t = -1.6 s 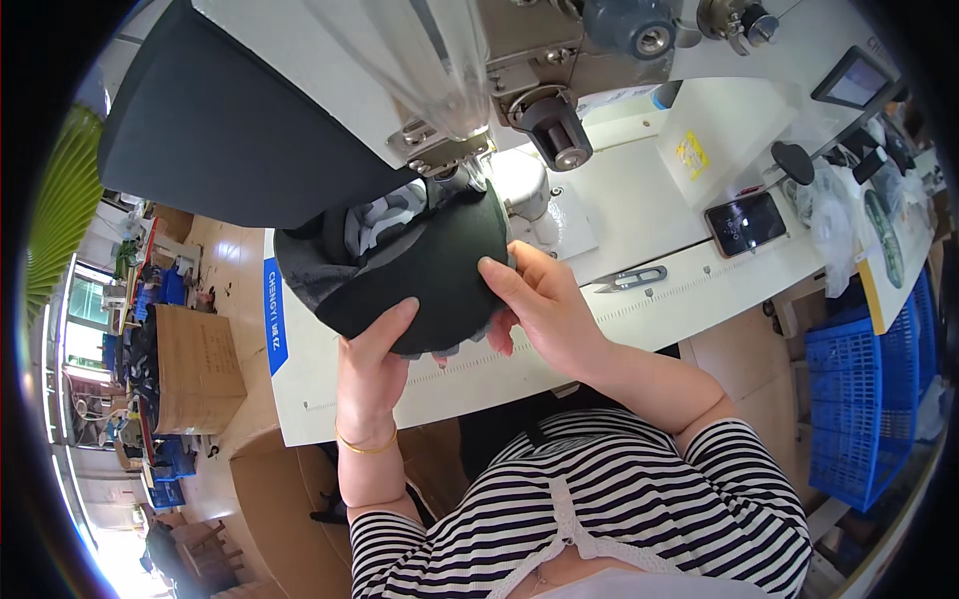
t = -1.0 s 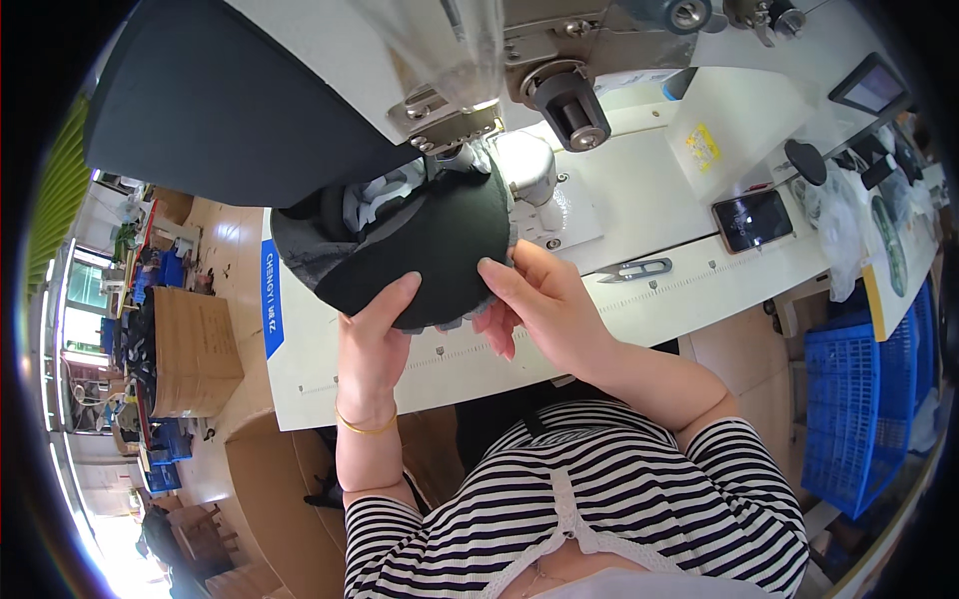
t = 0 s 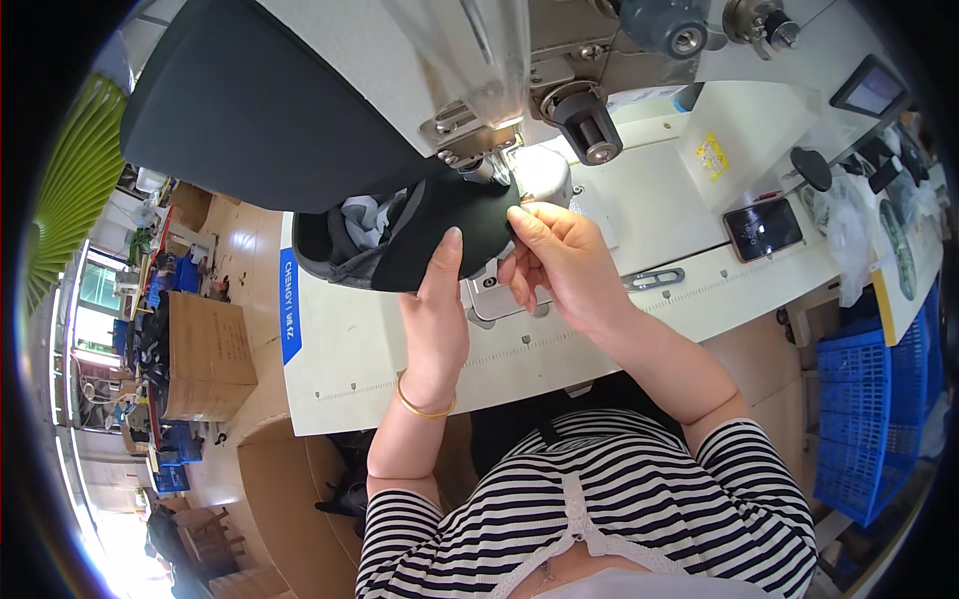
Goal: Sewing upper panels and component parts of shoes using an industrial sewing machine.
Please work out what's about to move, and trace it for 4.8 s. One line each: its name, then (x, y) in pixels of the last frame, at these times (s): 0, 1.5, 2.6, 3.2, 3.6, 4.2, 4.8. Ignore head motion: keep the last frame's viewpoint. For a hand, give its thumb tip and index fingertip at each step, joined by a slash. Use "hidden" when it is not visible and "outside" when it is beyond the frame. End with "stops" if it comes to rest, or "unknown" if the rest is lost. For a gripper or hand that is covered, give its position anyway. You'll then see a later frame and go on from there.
black shoe upper with grey lining: (408, 232) (412, 262) (409, 265) (413, 263) (420, 238) hidden hidden
left hand: (452, 239)/(458, 221) (324, 193)/(348, 187) (285, 257)/(326, 223) (295, 251)/(340, 223) (348, 226)/(354, 242) (283, 253)/(278, 241) (414, 510)/(418, 524)
right hand: (520, 209)/(515, 246) (501, 244)/(478, 263) (521, 233)/(512, 258) (528, 240)/(512, 246) (520, 257)/(502, 224) (469, 372)/(455, 367) (343, 427)/(314, 418)

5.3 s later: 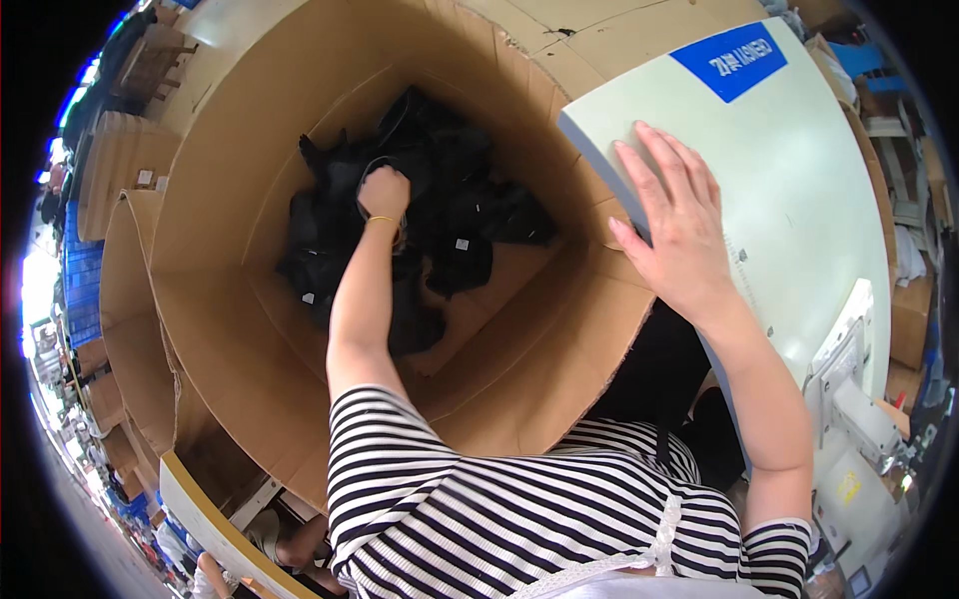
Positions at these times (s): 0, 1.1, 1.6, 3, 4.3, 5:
black shoe upper with grey lining: (393, 183) (859, 395) (888, 414) (898, 412) (881, 420) (872, 395)
left hand: (392, 174)/(392, 180) (841, 428)/(847, 420) (891, 445)/(890, 441) (895, 447)/(900, 433) (851, 498)/(844, 484) (932, 328)/(922, 342)
right hand: (628, 221)/(629, 146) (847, 467)/(838, 454) (876, 468)/(870, 455) (878, 469)/(869, 466) (876, 465)/(868, 460) (870, 468)/(870, 449)

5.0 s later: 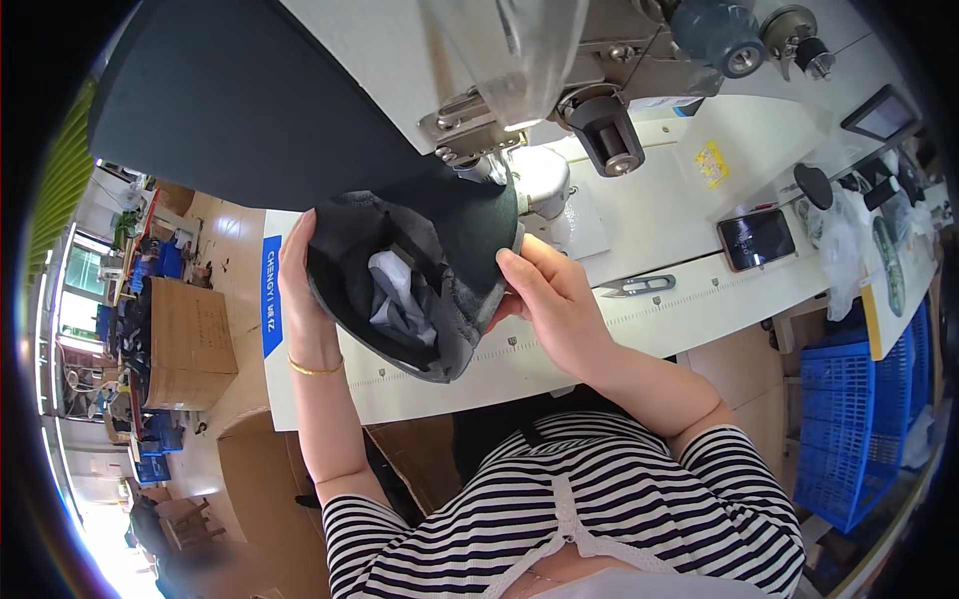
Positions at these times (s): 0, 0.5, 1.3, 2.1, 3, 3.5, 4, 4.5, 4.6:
black shoe upper with grey lining: hidden hidden hidden hidden hidden hidden (418, 475) (395, 455) (395, 464)
black shoe upper with grey lining: hidden hidden hidden hidden hidden hidden (367, 478) (344, 469) (329, 468)
left hand: (309, 215)/(342, 204) (287, 244)/(321, 217) (278, 237)/(315, 211) (306, 31)/(311, 30) (407, 537)/(411, 538) (434, 471)/(436, 470) (395, 489)/(388, 487) (374, 480)/(379, 481) (364, 484)/(362, 484)
right hand: (504, 254)/(476, 260) (515, 246)/(492, 258) (520, 234)/(520, 266) (466, 347)/(445, 335) (292, 449)/(270, 433) (307, 448)/(288, 431) (319, 431)/(299, 432) (304, 440)/(297, 435) (306, 439)/(301, 431)

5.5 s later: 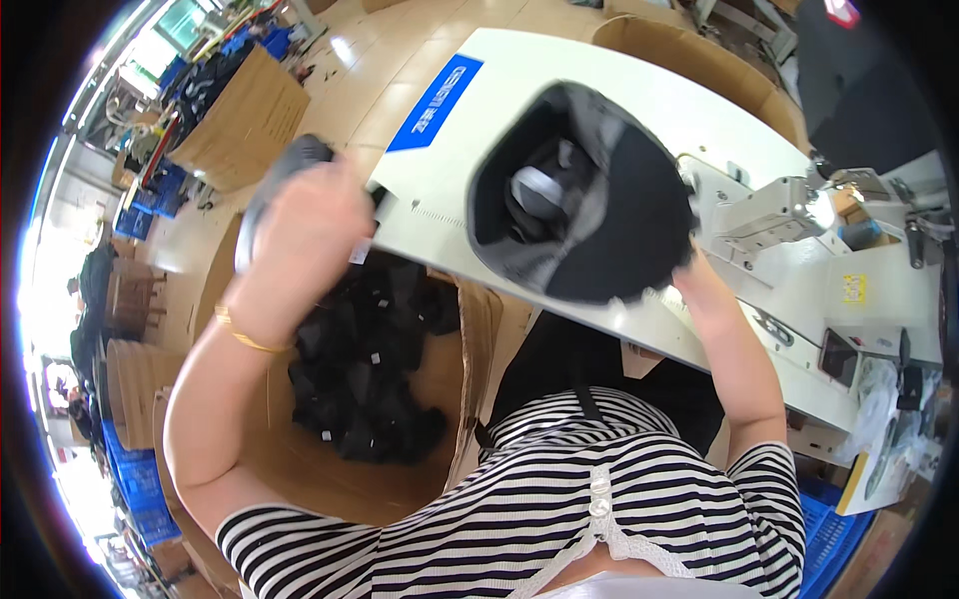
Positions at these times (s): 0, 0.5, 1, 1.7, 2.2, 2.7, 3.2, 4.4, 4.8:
black shoe upper with grey lining: (581, 198) (685, 268) (673, 268) (660, 267) (653, 234) (719, 193) (740, 178) (760, 175) (757, 176)
black shoe upper with grey lining: (292, 187) (506, 80) (584, 46) stops
left hand: (335, 212)/(347, 173) (412, 99)/(406, 104) (443, 116)/(391, 89) (505, 159)/(537, 206) (646, 299)/(665, 284) (696, 244)/(711, 231) (733, 219)/(744, 209) (756, 215)/(764, 205) (754, 212)/(757, 193)
right hand: (632, 221)/(623, 222) (722, 311)/(711, 306) (714, 306)/(705, 301) (699, 299)/(690, 292) (699, 291)/(689, 290) (763, 261)/(740, 270) (788, 247)/(763, 259) (794, 240)/(769, 252) (795, 239)/(770, 247)

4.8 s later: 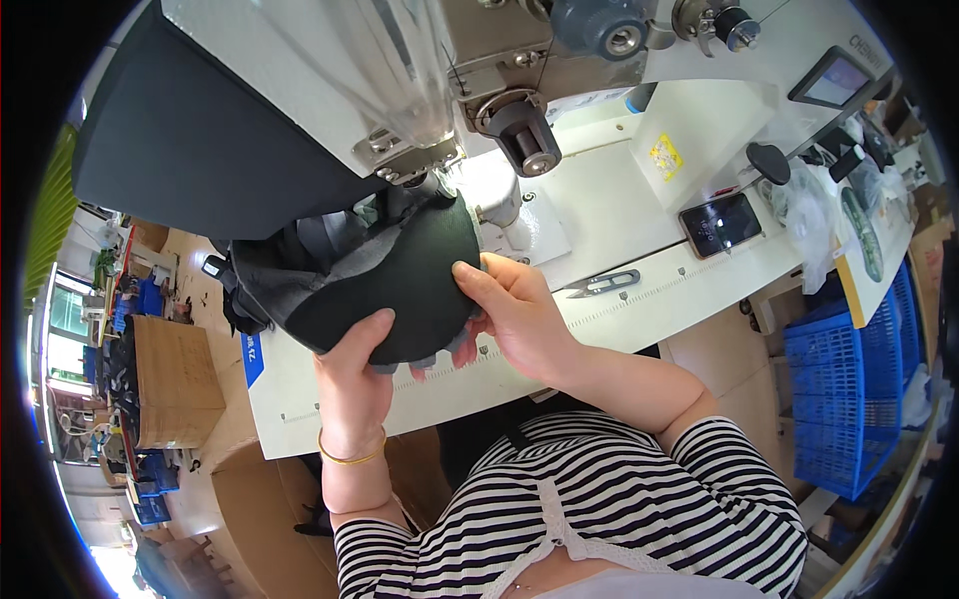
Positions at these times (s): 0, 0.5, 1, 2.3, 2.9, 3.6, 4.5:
black shoe upper with grey lining: (363, 277) (366, 281) (361, 267) (354, 267) (387, 274) (361, 291) (358, 272)
left hand: (380, 314)/(381, 284) (383, 314)/(393, 296) (390, 301)/(391, 277) (427, 232)/(450, 230) (256, 319)/(272, 296) (251, 250)/(285, 228) (245, 277)/(279, 250)
right hand: (465, 263)/(452, 294) (470, 292)/(453, 318) (467, 268)/(449, 301) (477, 222)/(467, 258) (478, 253)/(459, 282) (461, 258)/(443, 275) (476, 240)/(450, 253)

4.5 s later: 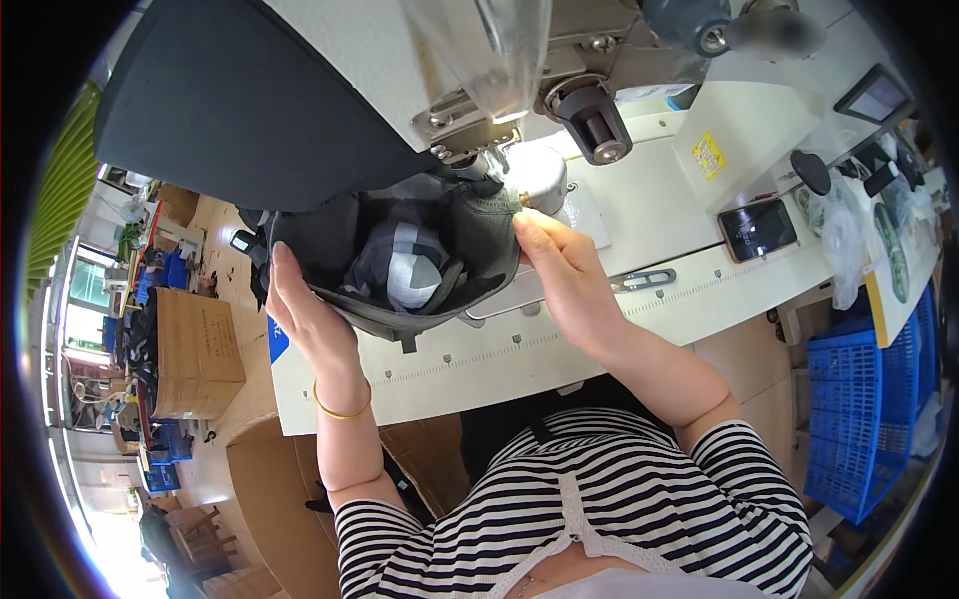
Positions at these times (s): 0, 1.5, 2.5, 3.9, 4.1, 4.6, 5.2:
black shoe upper with grey lining: (255, 252) (255, 252) (386, 302) (413, 257) (410, 251) stops
left hand: (277, 251)/(313, 225) (238, 207)/(240, 203) (434, 356)/(442, 320) (428, 293)/(434, 254) (421, 282)/(425, 243) (442, 255)/(451, 226) (461, 214)/(489, 217)
right hand: (519, 226)/(490, 237) (472, 346)/(456, 345) (488, 301)/(481, 293) (504, 264)/(497, 290) (500, 257)/(488, 283) (506, 218)/(501, 248) (504, 214)/(505, 247)

